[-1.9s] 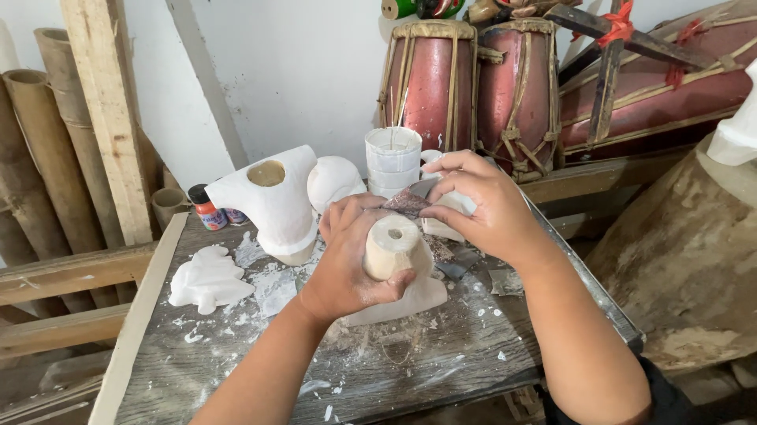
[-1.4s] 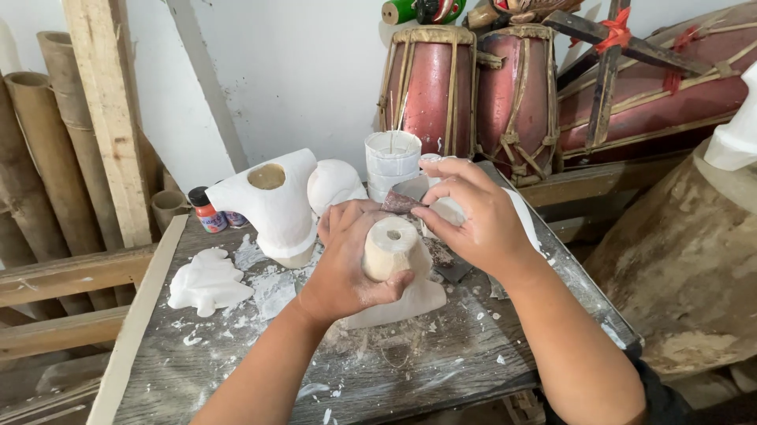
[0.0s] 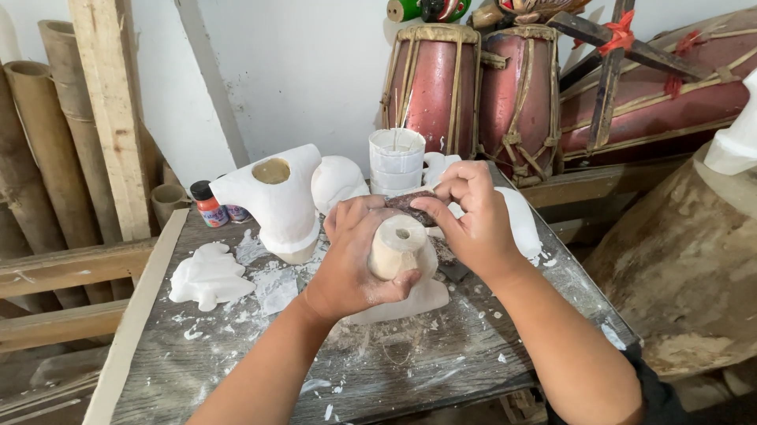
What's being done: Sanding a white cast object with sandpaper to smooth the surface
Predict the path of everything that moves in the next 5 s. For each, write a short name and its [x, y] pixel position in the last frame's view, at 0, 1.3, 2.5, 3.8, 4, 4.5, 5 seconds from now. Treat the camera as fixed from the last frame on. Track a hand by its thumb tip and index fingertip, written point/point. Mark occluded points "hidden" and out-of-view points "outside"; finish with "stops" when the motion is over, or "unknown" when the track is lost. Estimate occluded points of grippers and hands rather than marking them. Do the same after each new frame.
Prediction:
folded reddish-brown sandpaper: [412, 204] [403, 230] [419, 197] [406, 226] [417, 210] [409, 217] [418, 201]
right hand: [420, 196]/[446, 177] [419, 232]/[402, 232] [415, 215]/[421, 167] [409, 262]/[389, 252] [417, 226]/[400, 223] [415, 234]/[397, 235] [415, 218]/[406, 225]

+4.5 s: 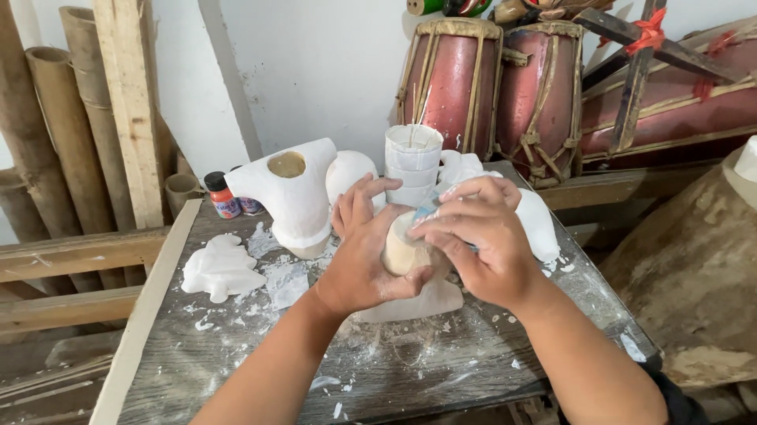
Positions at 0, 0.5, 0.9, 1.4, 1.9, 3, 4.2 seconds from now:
folded reddish-brown sandpaper: [426, 217] [436, 201] [438, 205] [434, 227] [464, 221] [429, 213] [428, 222]
left hand: [426, 277]/[418, 224] [430, 281]/[413, 225] [432, 279]/[413, 224] [432, 283]/[417, 225] [430, 282]/[415, 225] [436, 291]/[421, 228] [438, 293]/[420, 235]
right hand: [432, 235]/[412, 235] [432, 218]/[422, 225] [436, 219]/[426, 226] [427, 249]/[420, 257] [450, 212]/[443, 221] [427, 225]/[418, 227] [424, 233]/[415, 240]

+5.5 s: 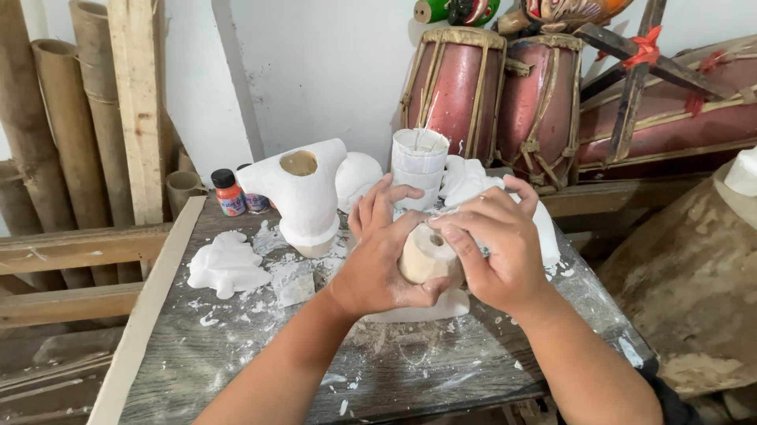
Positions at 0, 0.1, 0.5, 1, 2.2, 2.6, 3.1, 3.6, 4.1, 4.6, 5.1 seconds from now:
white cast torso with bare tapered end: [426, 267] [417, 268] [417, 268] [421, 271] [425, 260] [424, 256] stops
folded reddish-brown sandpaper: [446, 216] [439, 222] [439, 220] [440, 224] [441, 208] [433, 204] [435, 204] [441, 201] [441, 204] [432, 202] [435, 202]
left hand: [448, 291]/[434, 228] [443, 291]/[434, 224] [442, 291]/[435, 225] [450, 296]/[437, 230] [450, 272]/[408, 219] [450, 271]/[408, 216] [453, 273]/[413, 216] [452, 271]/[414, 215] [452, 272]/[411, 223] [451, 270]/[411, 220] [457, 272]/[416, 219]
right hand: [447, 228]/[433, 234] [429, 255]/[418, 261] [427, 255]/[417, 258] [433, 254]/[422, 258] [452, 204]/[431, 209] [447, 199]/[434, 219] [445, 197]/[432, 218] [456, 199]/[438, 214] [455, 194]/[430, 209] [442, 204]/[423, 217] [444, 197]/[424, 208]

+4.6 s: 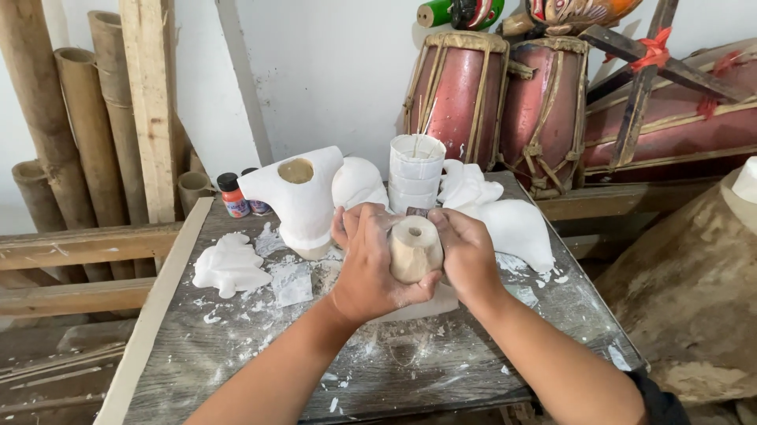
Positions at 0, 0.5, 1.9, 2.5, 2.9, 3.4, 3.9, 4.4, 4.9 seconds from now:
white cast torso with bare tapered end: [413, 261] [413, 261] [412, 263] [415, 266] [415, 265] [416, 269] [415, 271] [413, 278] [413, 280]
left hand: [436, 278]/[399, 229] [441, 281]/[403, 229] [429, 281]/[404, 223] [441, 286]/[416, 228] [442, 282]/[415, 226] [437, 287]/[418, 228] [433, 287]/[406, 233] [424, 289]/[403, 237] [424, 292]/[407, 238]
right hand: [430, 214]/[411, 226] [432, 207]/[413, 218] [438, 202]/[417, 214] [449, 207]/[422, 214] [447, 211]/[424, 214] [436, 207]/[414, 215] [428, 212]/[406, 222] [438, 212]/[411, 222] [431, 213]/[405, 217]

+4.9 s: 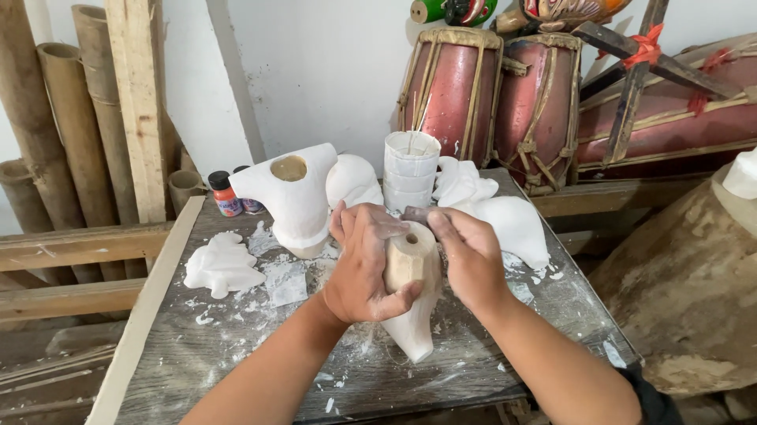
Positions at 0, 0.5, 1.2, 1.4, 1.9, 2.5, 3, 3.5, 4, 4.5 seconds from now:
white cast torso with bare tapered end: [410, 277] [412, 278] [401, 281] [403, 279] [403, 275] [413, 260] [412, 259] [410, 257] [409, 256] [404, 255]
folded reddish-brown sandpaper: [418, 215] [413, 217] [416, 219] [412, 217] [425, 211] [434, 201] [428, 205] [424, 206] [427, 202] [427, 209]
left hand: [422, 289]/[404, 235] [435, 300]/[404, 233] [421, 293]/[397, 239] [426, 288]/[395, 236] [425, 288]/[393, 227] [411, 258]/[400, 208] [433, 269]/[396, 210] [431, 263]/[395, 209] [433, 261]/[392, 208] [423, 257]/[384, 208]
right hand: [428, 210]/[402, 214] [428, 218]/[407, 227] [428, 211]/[401, 231] [421, 217]/[400, 228] [438, 206]/[413, 212] [451, 205]/[427, 198] [448, 207]/[422, 203] [439, 211]/[419, 207] [440, 204]/[422, 201] [432, 210]/[415, 211]

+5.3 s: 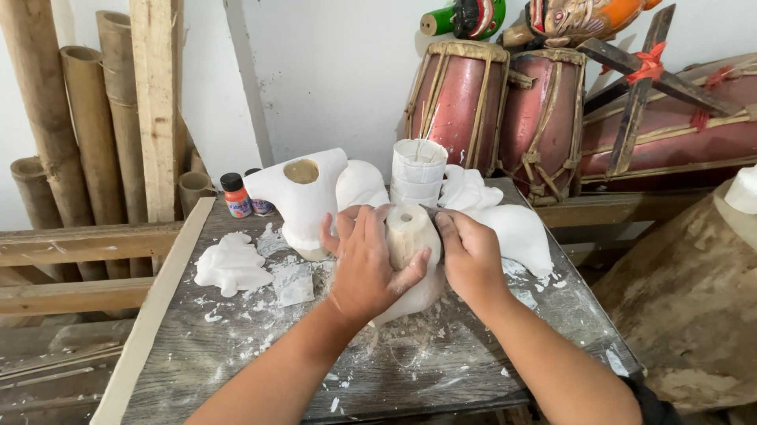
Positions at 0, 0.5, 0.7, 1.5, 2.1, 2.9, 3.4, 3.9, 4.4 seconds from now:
left hand: [428, 257]/[392, 211] [430, 257]/[392, 210] [430, 259]/[393, 212] [429, 259]/[392, 212] [438, 268]/[404, 217] [434, 262]/[401, 211] [437, 271]/[406, 212] [431, 268]/[401, 214] [425, 265]/[402, 205]
right hand: [438, 214]/[423, 210] [441, 211]/[423, 207] [437, 211]/[419, 215] [446, 210]/[425, 204] [447, 205]/[425, 203] [442, 207]/[417, 211] [453, 205]/[427, 204] [438, 213]/[417, 219] [457, 201]/[427, 205]

